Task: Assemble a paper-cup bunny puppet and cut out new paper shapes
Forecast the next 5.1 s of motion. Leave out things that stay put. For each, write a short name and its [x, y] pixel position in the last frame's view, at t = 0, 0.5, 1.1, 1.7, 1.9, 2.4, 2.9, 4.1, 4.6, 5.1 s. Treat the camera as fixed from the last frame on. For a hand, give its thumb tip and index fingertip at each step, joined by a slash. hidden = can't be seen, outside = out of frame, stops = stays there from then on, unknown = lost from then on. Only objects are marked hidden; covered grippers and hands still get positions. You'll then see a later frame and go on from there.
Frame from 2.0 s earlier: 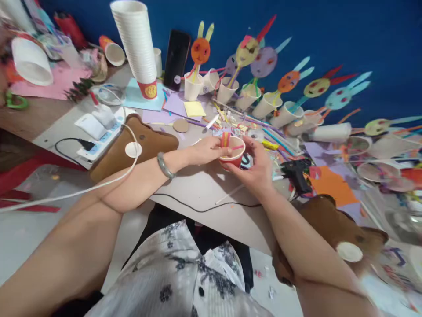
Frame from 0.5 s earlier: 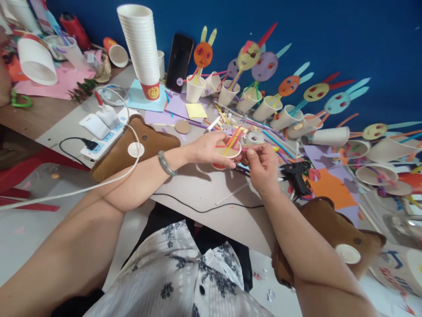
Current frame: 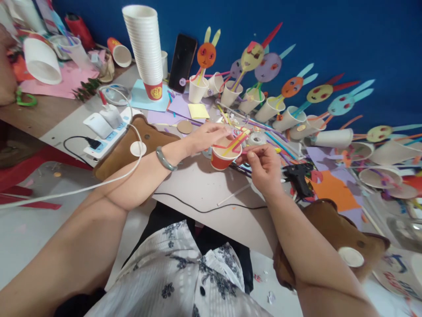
red paper cup with colored straws attached: [225, 153] [228, 154] [228, 159] [235, 156] [234, 155] [233, 154] [234, 158] stops
left hand: [232, 129]/[232, 139] [228, 149]/[220, 143] [231, 148]/[223, 146] [228, 147]/[226, 146] [228, 146]/[224, 145] [223, 146]/[222, 143] [233, 149]/[242, 146] [232, 153]/[229, 157] stops
right hand: [248, 152]/[249, 154] [244, 151]/[250, 153] [235, 158]/[241, 158] [243, 152]/[246, 157] [243, 151]/[246, 157] [242, 152]/[240, 156] [239, 154]/[237, 157] [238, 159]/[235, 164] [236, 159]/[243, 169] [235, 161]/[234, 162]

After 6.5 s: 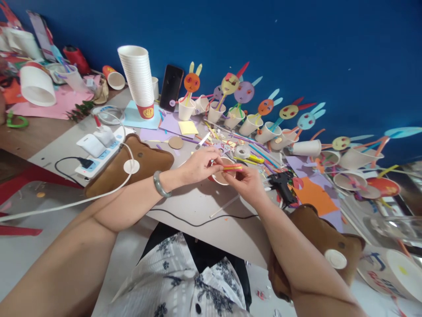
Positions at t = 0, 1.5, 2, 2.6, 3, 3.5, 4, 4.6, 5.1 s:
red paper cup with colored straws attached: [222, 173] [216, 173] [215, 173] [215, 168] stops
left hand: [223, 167]/[220, 169] [225, 164]/[215, 162] [221, 160]/[216, 159] [220, 156]/[215, 153] [221, 155]/[216, 154] [222, 161]/[216, 154] [220, 164]/[216, 157] [219, 163]/[216, 156] [221, 166]/[218, 160]
right hand: [222, 173]/[223, 176] [224, 167]/[218, 167] [227, 164]/[229, 164] [228, 164]/[229, 165] [222, 168]/[228, 169] [220, 170]/[225, 171] [218, 169]/[224, 171] stops

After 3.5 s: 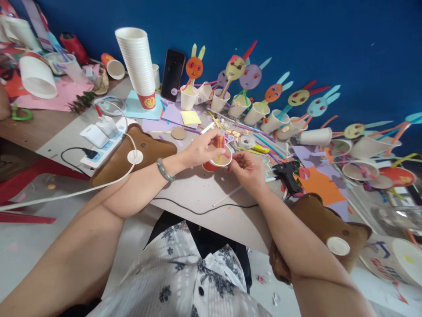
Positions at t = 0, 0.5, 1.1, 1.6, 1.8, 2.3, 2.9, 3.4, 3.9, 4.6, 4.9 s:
left hand: [226, 150]/[220, 144] [223, 153]/[220, 147] [223, 152]/[220, 146] [225, 155]/[222, 150] [224, 154]/[221, 151] [223, 153]/[222, 151] [222, 151]/[224, 147] [218, 154]/[225, 148] [226, 150]/[224, 145] [223, 152]/[214, 155] [222, 153]/[214, 156]
right hand: [224, 160]/[229, 161] [222, 159]/[228, 161] [220, 160]/[227, 161] [219, 160]/[226, 162] [220, 160]/[225, 162] [219, 159]/[225, 163] [222, 162]/[223, 164] [226, 161]/[220, 163] [227, 160]/[224, 159] [229, 159]/[225, 159] [222, 159]/[226, 156]

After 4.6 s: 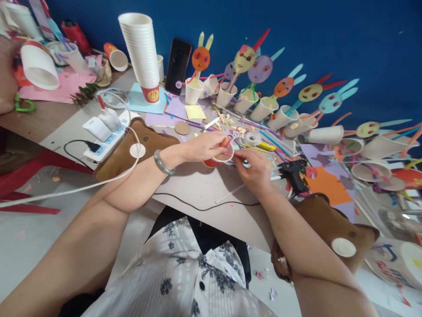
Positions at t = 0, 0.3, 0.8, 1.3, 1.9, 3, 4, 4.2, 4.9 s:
left hand: [228, 148]/[219, 151] [227, 149]/[219, 152] [225, 150]/[217, 150] [237, 139]/[230, 145] [221, 149]/[229, 139] [216, 135]/[211, 134] [219, 134]/[225, 135] [229, 137]/[232, 133] [230, 145]/[224, 145]
right hand: [234, 155]/[230, 155] [227, 155]/[231, 153] [229, 154]/[233, 155] [231, 151]/[233, 153] [228, 154]/[231, 156] [230, 151]/[235, 153] [231, 155]/[236, 156] [229, 156]/[235, 157] [220, 165]/[228, 143]

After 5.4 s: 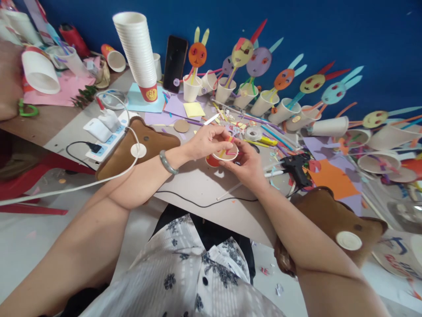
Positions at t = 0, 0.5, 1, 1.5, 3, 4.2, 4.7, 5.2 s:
left hand: [238, 146]/[228, 144] [238, 130]/[231, 144] [233, 125]/[229, 133] [233, 149]/[233, 147] [209, 144]/[207, 142] [229, 144]/[225, 146] [226, 142]/[217, 144] [227, 143]/[218, 144]
right hand: [217, 161]/[225, 139] [218, 163]/[227, 139] [219, 161]/[229, 137] [219, 162]/[228, 138] [222, 158]/[233, 149] [227, 158]/[235, 141] [229, 153]/[234, 154] [228, 156]/[233, 155]

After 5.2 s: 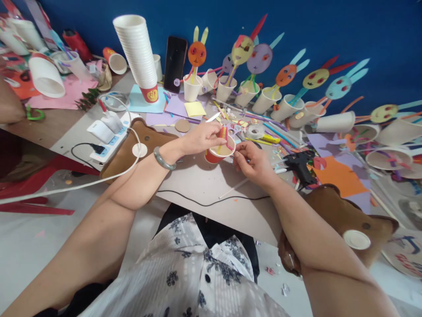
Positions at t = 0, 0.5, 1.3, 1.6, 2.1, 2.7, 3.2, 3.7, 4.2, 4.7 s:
left hand: [228, 141]/[219, 143] [217, 147]/[210, 144] [228, 144]/[224, 142] [220, 143]/[226, 144] [224, 148]/[223, 148] [229, 147]/[223, 144] [210, 121]/[215, 125] [200, 145]/[203, 146] [203, 146]/[203, 145] [214, 142]/[213, 142]
right hand: [229, 155]/[235, 153] [227, 158]/[230, 153] [230, 157]/[228, 154] [230, 157]/[228, 153] [228, 157]/[226, 154] [226, 157]/[228, 154] [224, 160]/[232, 152] [226, 158]/[228, 145] [222, 161]/[232, 154] [222, 161]/[235, 157]

